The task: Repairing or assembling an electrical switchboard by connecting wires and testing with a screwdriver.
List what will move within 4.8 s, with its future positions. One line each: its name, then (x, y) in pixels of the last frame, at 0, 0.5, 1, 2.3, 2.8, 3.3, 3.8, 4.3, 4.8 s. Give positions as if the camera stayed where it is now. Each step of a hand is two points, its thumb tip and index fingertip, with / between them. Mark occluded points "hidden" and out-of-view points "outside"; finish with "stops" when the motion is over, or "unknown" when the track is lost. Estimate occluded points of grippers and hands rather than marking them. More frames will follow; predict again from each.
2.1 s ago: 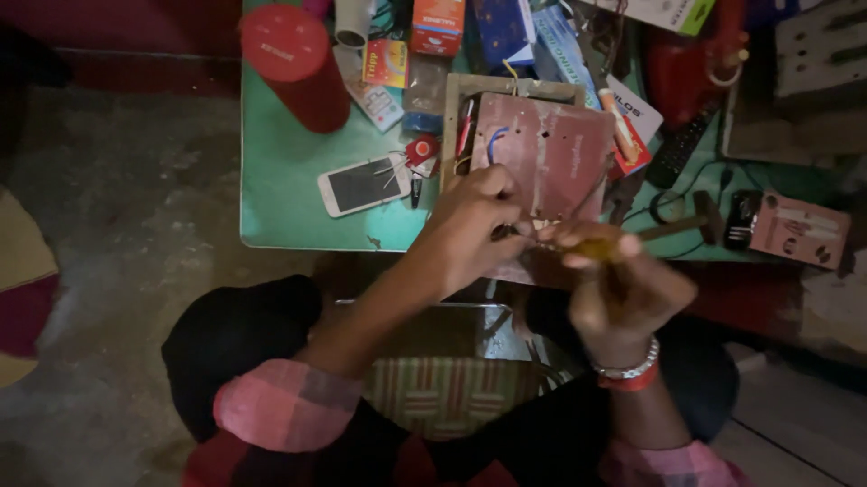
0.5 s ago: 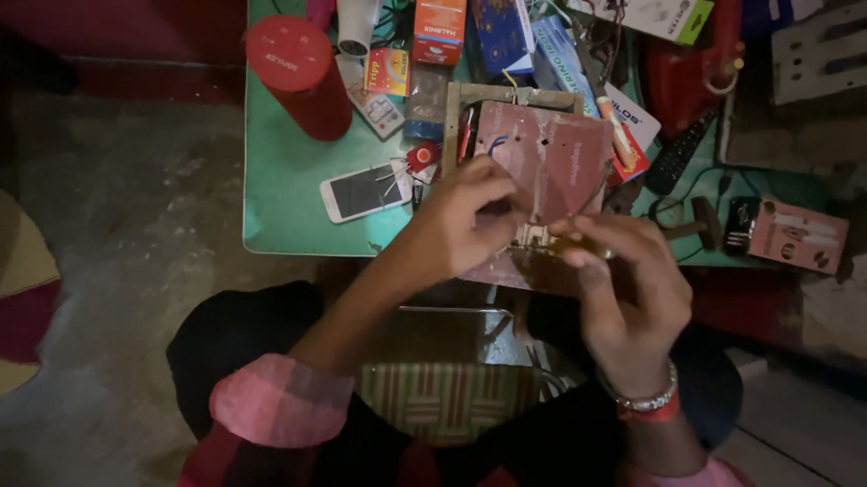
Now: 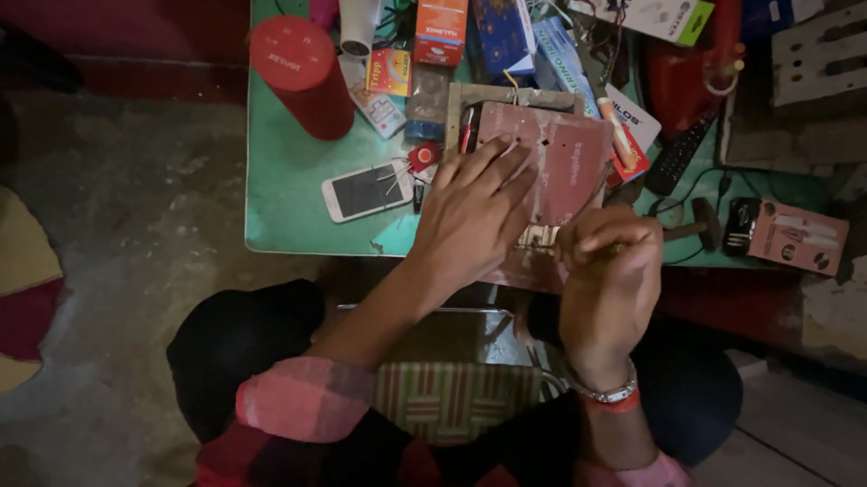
yellow-handled screwdriver: hidden hidden hidden hidden (563, 250) (585, 246) (576, 243) (590, 227) (591, 218)
left hand: (524, 208)/(529, 170) (518, 211)/(529, 171) (525, 209)/(531, 169) (524, 204)/(532, 168) (522, 203)/(529, 167) (523, 203)/(532, 170) (519, 202)/(530, 167) (520, 206)/(530, 170) (519, 245)/(535, 223)
right hand: (646, 246)/(595, 251) (626, 224)/(581, 223) (618, 232)/(572, 267) (618, 228)/(593, 233) (598, 250)/(602, 257) (639, 254)/(639, 248) (594, 252)/(610, 244) (571, 240)/(625, 194) (567, 233)/(615, 212)

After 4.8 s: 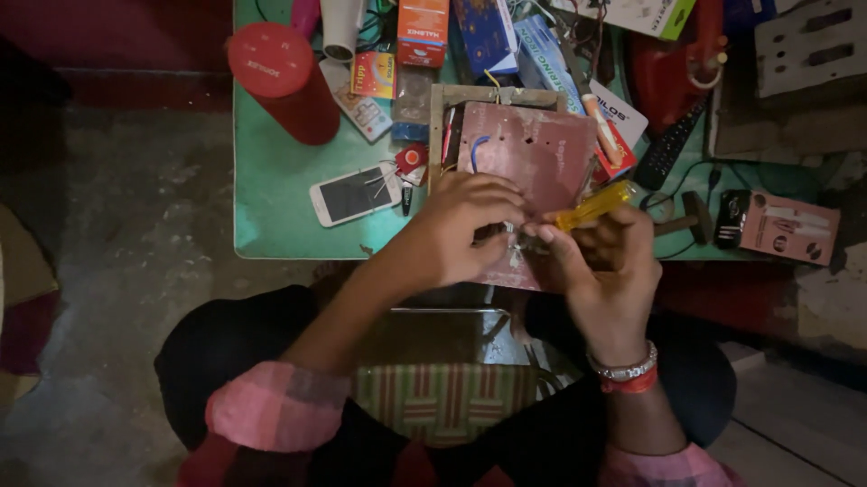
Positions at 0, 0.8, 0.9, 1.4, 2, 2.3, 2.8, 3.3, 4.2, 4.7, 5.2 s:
yellow-handled screwdriver: (574, 216) (556, 232) (559, 232) (557, 232) (555, 244) (542, 247) (545, 247) (545, 249) (532, 246) (550, 242) (552, 245)
right hand: (551, 232)/(598, 209) (540, 250)/(587, 214) (546, 248)/(623, 200) (544, 247)/(607, 196) (558, 247)/(591, 222) (563, 254)/(572, 232) (555, 249)/(582, 237) (537, 254)/(577, 245) (551, 250)/(558, 234) (568, 243)/(591, 226) (554, 244)/(589, 232)

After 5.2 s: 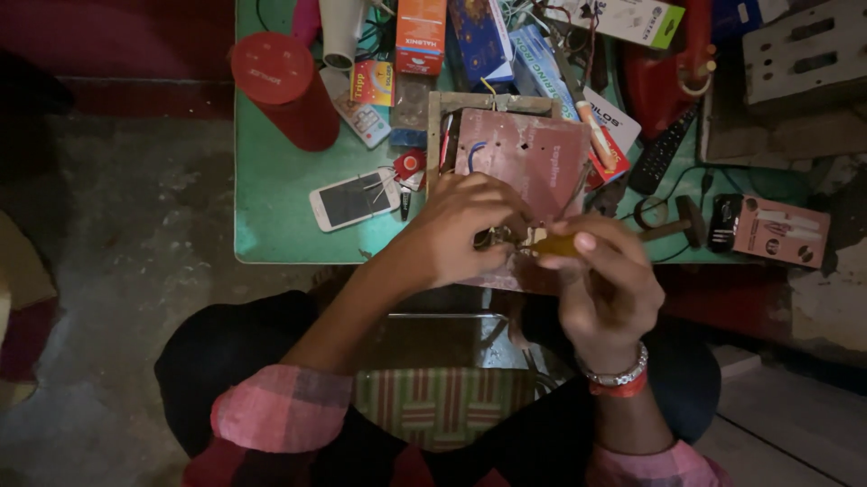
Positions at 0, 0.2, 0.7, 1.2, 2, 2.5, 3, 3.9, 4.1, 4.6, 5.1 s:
yellow-handled screwdriver: (549, 246) (547, 245) (545, 244) (548, 244) (549, 242) (636, 232) (699, 228) (604, 212) (604, 211) (612, 207) (654, 205)
left hand: (505, 258)/(520, 228) (503, 254)/(522, 229) (497, 258)/(509, 227) (501, 259)/(511, 238) (503, 257)/(511, 239) (503, 253)/(504, 241) (501, 259)/(507, 245) (505, 257)/(505, 244) (502, 256)/(501, 244) (479, 215)/(484, 199) (365, 181)/(362, 178)
right hand: (551, 245)/(585, 233) (560, 248)/(588, 234) (562, 249)/(584, 232) (561, 248)/(599, 230) (556, 244)/(595, 235) (649, 232)/(706, 213) (725, 226)/(788, 213) (588, 218)/(596, 190) (588, 215)/(596, 188) (599, 213)/(606, 187) (664, 188)/(667, 172)

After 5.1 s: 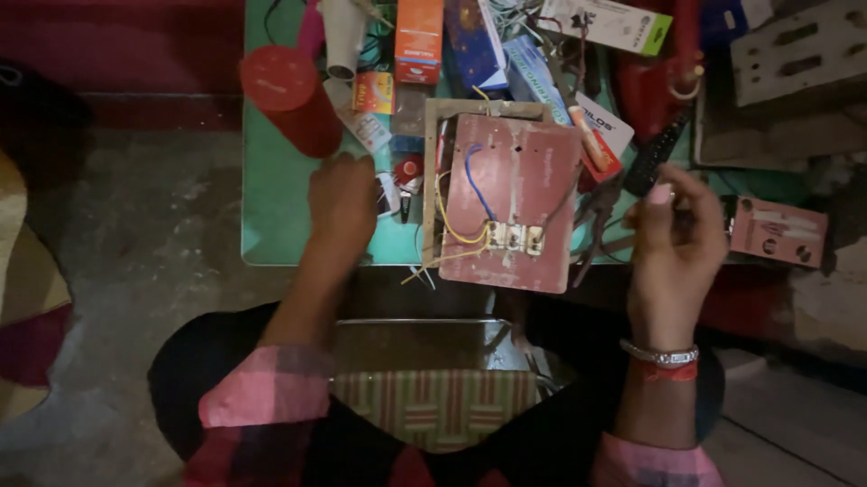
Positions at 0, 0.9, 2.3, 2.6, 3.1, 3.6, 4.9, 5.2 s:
yellow-handled screwdriver: (650, 206) (606, 218) (626, 219) stops
red indicator light with white wires: (408, 168) (407, 139) (548, 194) (583, 199) (622, 198) (626, 200) (595, 247) (606, 250)
left hand: (369, 186)/(366, 182) (373, 162)/(370, 160) (488, 210)/(497, 199) (510, 209)/(514, 197) (488, 185)/(489, 175) (533, 245)/(527, 205) (536, 215)/(534, 206) (552, 233)/(548, 217)
right hand: (658, 188)/(661, 173) (635, 219)/(638, 212) (551, 220)/(532, 219) (569, 209)/(568, 206) (611, 203)/(606, 205) (618, 207)/(608, 208) (575, 248)/(576, 233) (570, 248)/(570, 238)

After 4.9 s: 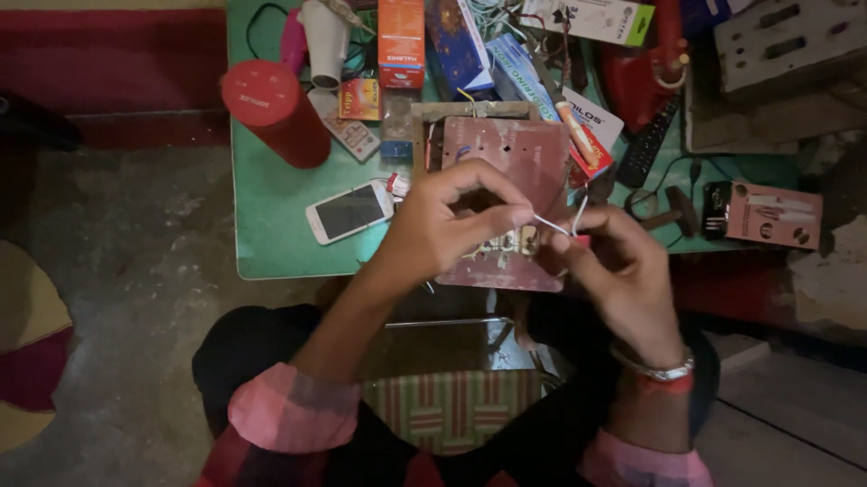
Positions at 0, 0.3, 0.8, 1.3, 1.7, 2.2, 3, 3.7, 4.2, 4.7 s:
red indicator light with white wires: (580, 242) (591, 244) (590, 246) (581, 252) (570, 254) (574, 249) (571, 255) (563, 242) (565, 248) (567, 254)
left hand: (518, 214)/(515, 206) (535, 232)/(530, 216) (520, 233)/(519, 218) (512, 246)/(520, 228) (517, 242)/(509, 225) (510, 227)/(520, 216) (523, 240)/(521, 233) (505, 219)/(510, 217) (507, 225)/(515, 218) (510, 239)/(514, 236)
right hand: (561, 244)/(560, 229) (556, 244)/(556, 234) (558, 238)/(554, 230) (542, 244)/(541, 234) (530, 246)/(531, 235) (540, 244)/(541, 236) (534, 254)/(535, 246) (550, 231)/(539, 223) (528, 242)/(523, 236) (524, 250)/(532, 241)

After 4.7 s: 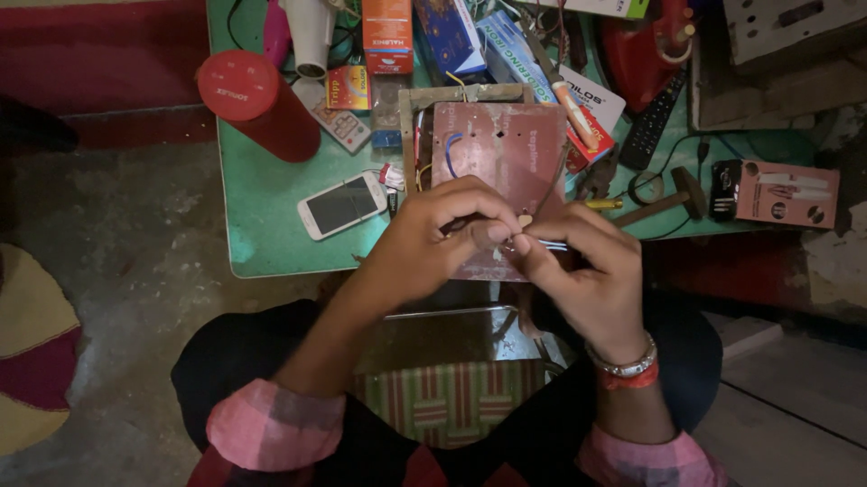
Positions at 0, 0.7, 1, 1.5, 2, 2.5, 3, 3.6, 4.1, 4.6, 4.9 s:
red indicator light with white wires: (565, 248) (569, 243) (570, 245) (575, 257) (567, 261) (567, 267) (555, 272) (542, 243) (566, 232) (564, 249) (562, 252)
left hand: (505, 233)/(510, 229) (503, 231)/(513, 232) (509, 235)/(516, 233) (514, 235)/(516, 233) (514, 244)/(512, 231) (509, 252)/(508, 244) (499, 254)/(497, 252) (485, 221)/(487, 209) (513, 236)/(520, 216) (495, 252)/(509, 222) (496, 248)/(506, 222)
right hand: (521, 244)/(529, 235) (524, 239)/(533, 221) (526, 239)/(538, 224) (526, 244)/(540, 229) (526, 245)/(541, 235) (519, 259)/(537, 246) (508, 270)/(519, 250) (523, 242)/(521, 227) (546, 234)/(550, 222) (536, 249)/(535, 233) (532, 250)/(533, 227)

